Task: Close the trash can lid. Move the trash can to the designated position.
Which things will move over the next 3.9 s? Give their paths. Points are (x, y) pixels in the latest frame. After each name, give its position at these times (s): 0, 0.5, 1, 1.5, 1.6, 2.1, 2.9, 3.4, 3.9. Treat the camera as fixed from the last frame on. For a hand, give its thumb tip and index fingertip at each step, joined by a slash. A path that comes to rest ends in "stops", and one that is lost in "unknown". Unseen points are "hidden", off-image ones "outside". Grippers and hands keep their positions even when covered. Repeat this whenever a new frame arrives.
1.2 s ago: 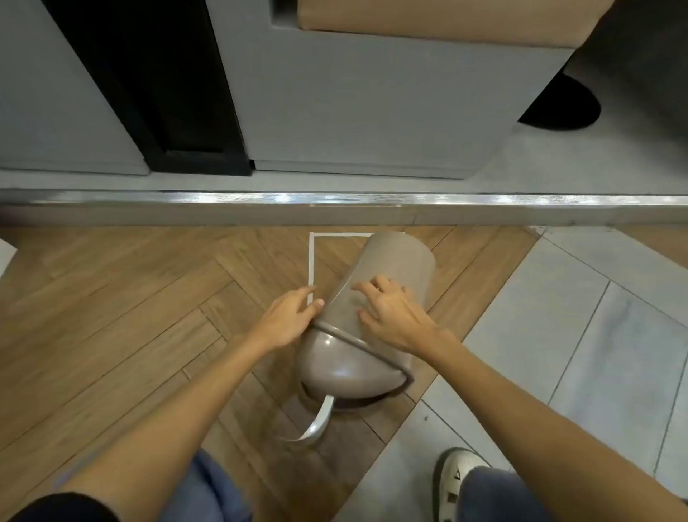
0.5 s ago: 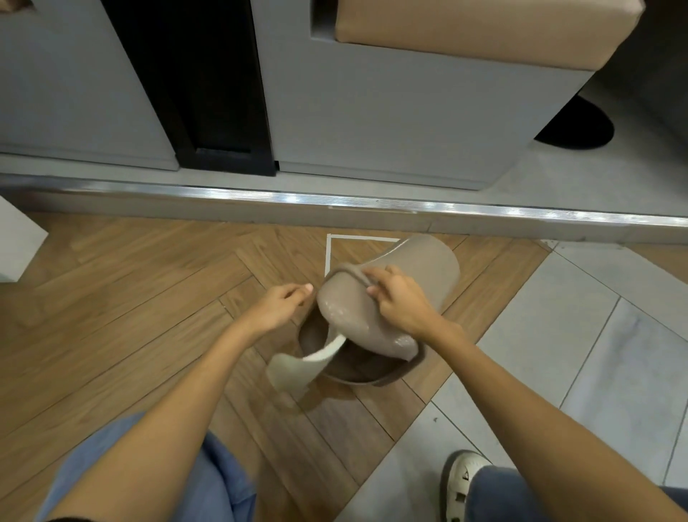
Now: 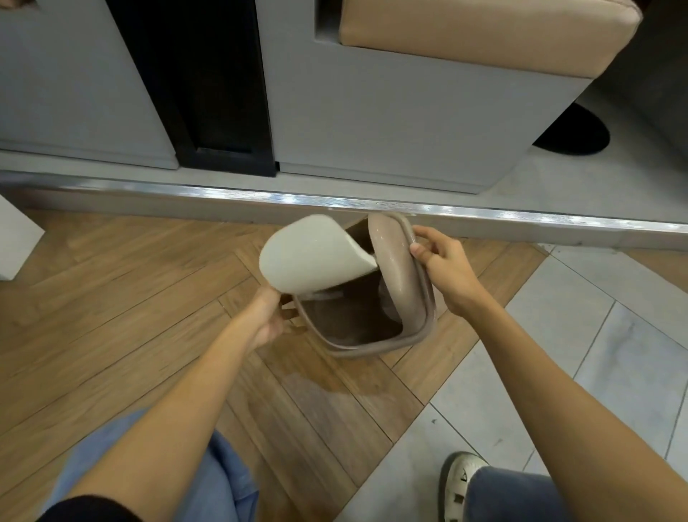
taupe trash can with white swing lid: (360, 288) (374, 280) (402, 289) (406, 289) (409, 288) (416, 279) (405, 223) (403, 210) (396, 209)
left hand: (297, 271)/(306, 281) (317, 230)/(324, 235) (357, 240)/(357, 238) (359, 256)/(342, 254) (356, 259)/(346, 254) (353, 273)/(356, 262) (355, 219)/(358, 213) (355, 202)/(358, 200) (349, 203)/(353, 205)
right hand: (413, 242)/(406, 224) (440, 256)/(425, 242) (463, 279)/(446, 268) (491, 262)/(468, 267) (487, 268)/(456, 275) (492, 263)/(467, 258) (472, 198)/(459, 202) (466, 181)/(450, 189) (456, 180)/(433, 190)

